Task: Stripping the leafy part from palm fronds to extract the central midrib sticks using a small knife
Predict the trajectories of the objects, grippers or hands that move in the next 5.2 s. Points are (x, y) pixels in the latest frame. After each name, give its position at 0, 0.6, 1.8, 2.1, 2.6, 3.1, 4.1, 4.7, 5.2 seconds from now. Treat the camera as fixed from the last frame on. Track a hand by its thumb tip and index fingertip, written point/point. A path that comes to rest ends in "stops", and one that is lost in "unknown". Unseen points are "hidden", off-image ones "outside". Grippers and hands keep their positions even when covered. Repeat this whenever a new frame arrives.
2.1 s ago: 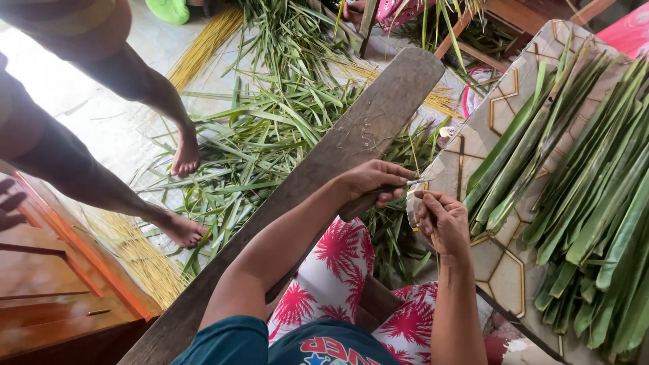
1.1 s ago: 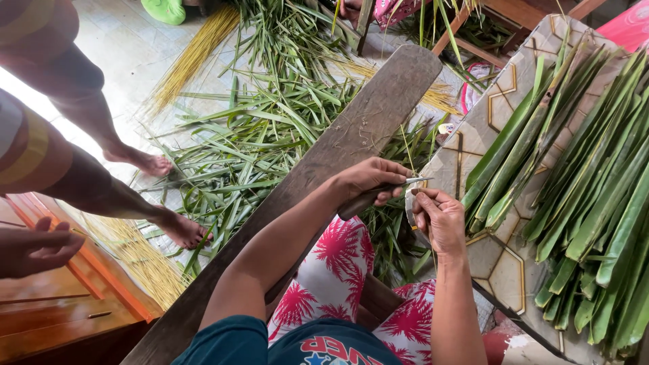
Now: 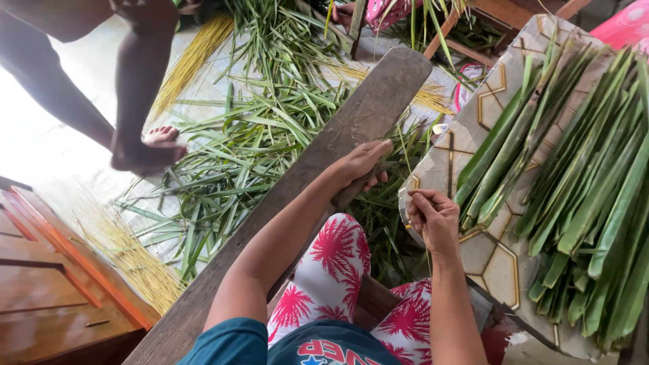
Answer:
small knife with wooden handle: (363, 178) (377, 152) (365, 159) (337, 134) (125, 130) (119, 242) (228, 213) (380, 190) (382, 197)
thin palm midrib stick: (412, 177) (423, 183) (420, 177) (408, 171) (147, 154) (131, 252) hidden hidden hidden
left hand: (388, 142)/(389, 147) (390, 154)/(383, 159) (407, 162)/(409, 168) (373, 144)/(371, 148) (135, 136)/(127, 141) (130, 248)/(123, 249) (248, 168)/(256, 167) (393, 168)/(403, 170) (397, 176)/(401, 183)
right hand: (418, 194)/(412, 192) (425, 189)/(421, 187) (419, 191)/(418, 188) (417, 193)/(415, 191) (420, 196)/(418, 196) (420, 191)/(418, 189) (394, 196)/(391, 196) (491, 231)/(492, 227) (522, 246)/(536, 261)

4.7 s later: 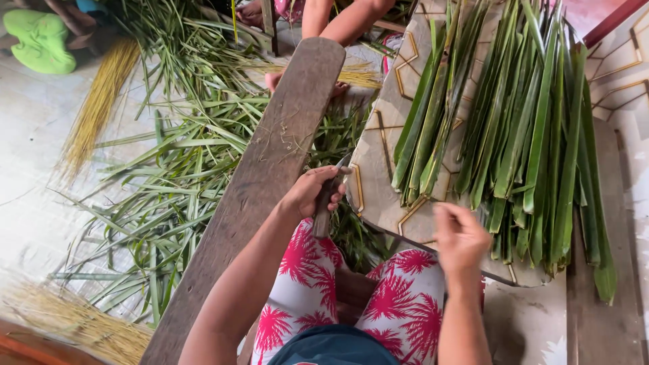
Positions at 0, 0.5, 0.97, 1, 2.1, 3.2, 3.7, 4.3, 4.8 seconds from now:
small knife with wooden handle: (330, 193) (333, 199) (332, 203) (332, 203) (341, 205) (341, 204) (337, 203) (332, 201) (329, 199)
palm leaflet with midrib: hidden hidden hidden hidden (431, 113) (306, 93) (288, 100) (294, 101) (297, 107)
left hand: (337, 168)/(347, 168) (342, 175)/(347, 181) (343, 177)/(350, 181) (343, 177)/(350, 181) (355, 184)/(362, 184) (353, 176)/(357, 166) (352, 174)/(355, 166) (342, 167)/(344, 164) (335, 163)/(338, 159)
right hand: (436, 210)/(436, 206) (467, 213)/(482, 223) (491, 211)/(481, 215) (496, 211)/(484, 214) (448, 209)/(436, 201) (361, 176)/(363, 178) (359, 176)/(357, 176) (359, 180)/(359, 181) (352, 200)/(377, 166)

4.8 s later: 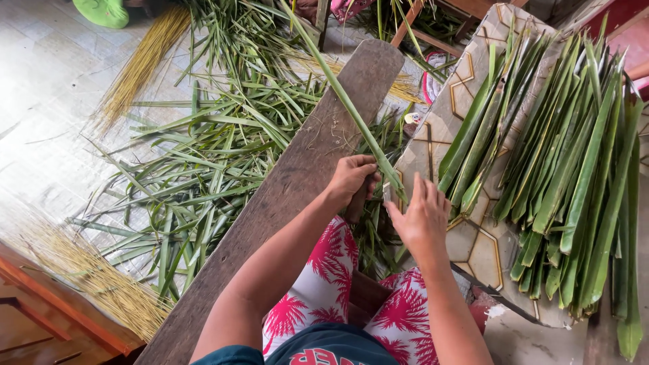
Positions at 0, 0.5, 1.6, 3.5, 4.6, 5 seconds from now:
small knife with wooden handle: (361, 198) (366, 206) (360, 190) (305, 150) (367, 195) (360, 191)
palm leaflet with midrib: (347, 103) (351, 103) (367, 129) (442, 251) (374, 114) (363, 129)
left hand: (374, 164)/(376, 161) (382, 171)/(385, 167) (371, 160)/(377, 157) (310, 111)/(313, 101) (384, 178)/(391, 174) (376, 173)/(381, 170)
right hand: (388, 203)/(417, 174) (392, 180)/(399, 175) (417, 233)/(415, 225) (468, 273)/(476, 262) (400, 187)/(394, 186) (397, 192)/(393, 195)

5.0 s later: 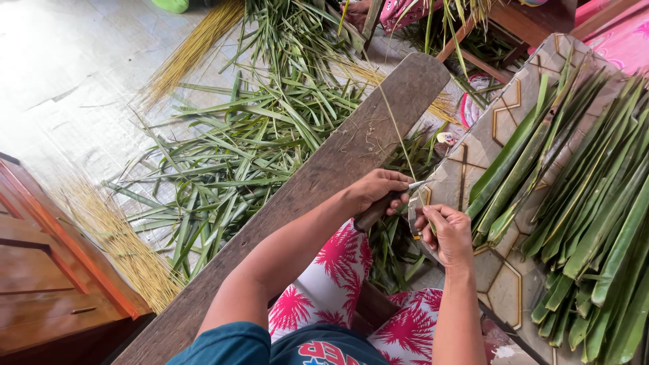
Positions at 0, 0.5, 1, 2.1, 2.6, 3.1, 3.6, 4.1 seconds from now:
palm leaflet with midrib: (401, 140) (403, 131) (413, 125) (402, 119) (402, 125) (399, 133) (410, 139) (411, 156)
right hand: (426, 207)/(421, 210) (425, 201)/(423, 201) (427, 202)/(424, 200) (427, 201)/(423, 202) (424, 202)/(421, 202) (424, 206)/(423, 204) (433, 229)/(429, 225) (434, 273)/(432, 264)

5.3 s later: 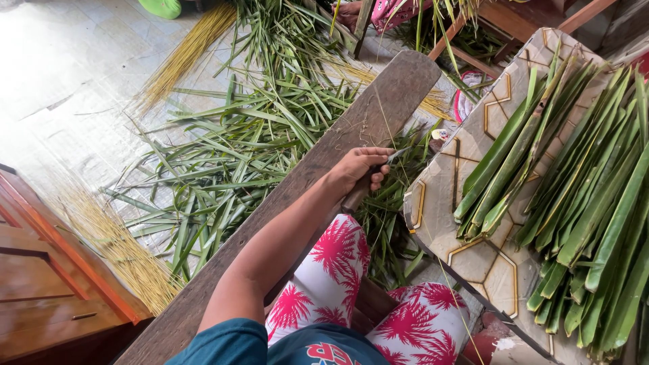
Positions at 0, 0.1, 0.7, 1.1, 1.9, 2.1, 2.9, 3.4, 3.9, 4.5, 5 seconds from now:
small knife with wooden handle: (369, 175) (369, 175) (334, 152) (376, 183) (389, 197) (389, 195) (387, 200) (386, 203) (387, 209) (386, 207) (378, 194)
palm leaflet with midrib: (409, 198) (408, 198) (499, 211) (539, 216) (402, 137) (402, 135) (392, 143) (397, 149) (413, 167) (414, 144) (402, 136)
left hand: (384, 156)/(390, 149) (382, 155)/(388, 147) (346, 122)/(350, 113) (395, 165)/(407, 158) (407, 183)/(414, 181) (406, 181)/(414, 179) (407, 187)/(410, 188) (406, 190)/(412, 192) (410, 197)/(417, 197) (408, 197)/(412, 195) (399, 178)/(405, 174)

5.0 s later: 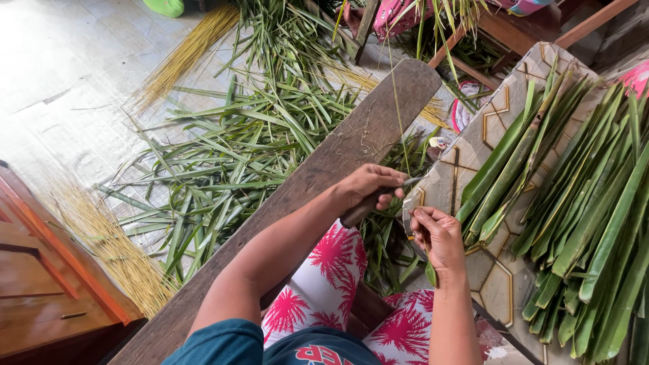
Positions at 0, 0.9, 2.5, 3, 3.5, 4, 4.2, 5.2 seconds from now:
small knife with wooden handle: (377, 197) (371, 180) (352, 169) (346, 168) (352, 170) (389, 213) (389, 213) (369, 187)
palm leaflet with midrib: (403, 140) (398, 162) (412, 225) (415, 241) (461, 284) (427, 173) (418, 162) (395, 148)
left hand: (399, 182)/(404, 178) (388, 163)/(396, 160) (370, 144)/(376, 141) (365, 138)/(369, 134) (370, 140)/(380, 134) (413, 203)/(423, 199) (412, 204)/(419, 202) (391, 169)/(398, 168)
right hand: (418, 210)/(413, 212) (417, 249)/(411, 243) (468, 350)/(462, 343) unknown

